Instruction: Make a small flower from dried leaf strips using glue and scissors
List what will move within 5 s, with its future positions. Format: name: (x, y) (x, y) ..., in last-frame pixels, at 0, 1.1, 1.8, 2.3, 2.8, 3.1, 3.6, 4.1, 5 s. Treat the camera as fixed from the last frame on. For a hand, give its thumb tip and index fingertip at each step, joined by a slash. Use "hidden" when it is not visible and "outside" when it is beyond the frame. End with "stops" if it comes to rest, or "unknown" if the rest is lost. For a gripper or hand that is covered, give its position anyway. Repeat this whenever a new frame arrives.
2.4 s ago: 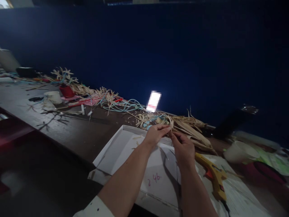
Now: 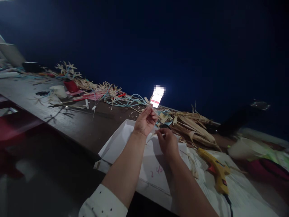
small dried-leaf flower on a thin stem: (149, 102) (173, 122) (174, 122) (177, 123) stops
short dried leaf strip: (154, 134) (178, 125) (180, 125) (182, 127) (185, 125) (185, 125) (184, 125) stops
left hand: (152, 106)/(152, 105) (174, 124)/(173, 124) (178, 123)/(174, 123) (179, 127)/(176, 126) stops
right hand: (158, 131)/(157, 133) (185, 126)/(184, 124) (184, 126)/(182, 126) (180, 127)/(179, 127) (184, 126)/(184, 126) (184, 126)/(185, 126) (183, 126)/(184, 126) stops

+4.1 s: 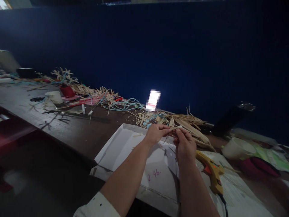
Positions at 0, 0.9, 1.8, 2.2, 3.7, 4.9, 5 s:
short dried leaf strip: (178, 127) (177, 128) (174, 125) (173, 124) (175, 124) hidden hidden
right hand: (177, 129)/(178, 128) (176, 129)/(178, 129) (179, 129)/(181, 127) (171, 140)/(169, 138) unknown

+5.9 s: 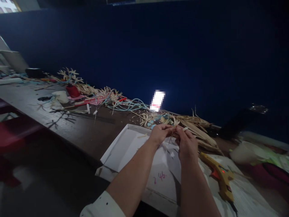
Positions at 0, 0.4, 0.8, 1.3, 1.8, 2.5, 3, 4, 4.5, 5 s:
left hand: (177, 128)/(175, 128) (178, 129)/(176, 129) (178, 130)/(176, 129) (177, 127)/(175, 127) (177, 128)/(176, 129) (174, 127)/(173, 127) (173, 127)/(173, 126) (173, 128)/(173, 127) (172, 125)/(171, 128) (173, 128)/(173, 128)

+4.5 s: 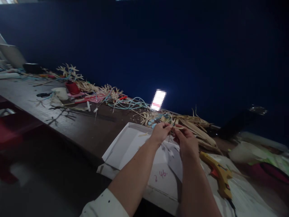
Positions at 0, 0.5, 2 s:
left hand: (174, 124)/(173, 127) (174, 127)/(174, 127) (179, 130)/(177, 129)
right hand: (175, 128)/(176, 125) (179, 126)/(179, 129) (181, 126)/(181, 130)

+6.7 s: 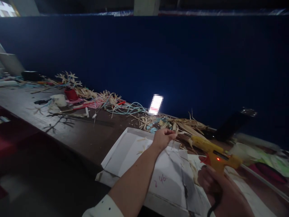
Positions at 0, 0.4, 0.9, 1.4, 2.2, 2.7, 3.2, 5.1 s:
yellow hot glue gun: (215, 154) (209, 154) (207, 153) (208, 152) (207, 152) (207, 152) (208, 153) (224, 177)
right hand: (206, 166)/(214, 178) (199, 165)/(205, 174) (198, 164)/(201, 171) (198, 163)/(198, 167) (197, 162)/(196, 164) stops

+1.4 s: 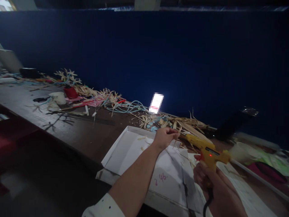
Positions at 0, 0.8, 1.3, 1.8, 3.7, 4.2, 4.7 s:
yellow hot glue gun: (209, 151) (208, 151) (208, 151) (209, 152) (225, 176) stops
small dried-leaf flower on a thin stem: (179, 130) (179, 131) (179, 131) (179, 131) (178, 132) (174, 126) (175, 128)
left hand: (179, 134)/(178, 133) (180, 135)/(178, 133) (180, 135)/(179, 133) (179, 134)/(178, 133) (179, 134)/(177, 134) (171, 127)/(170, 127) (175, 131)/(174, 130)
right hand: (199, 162)/(199, 166) (198, 161)/(197, 163) stops

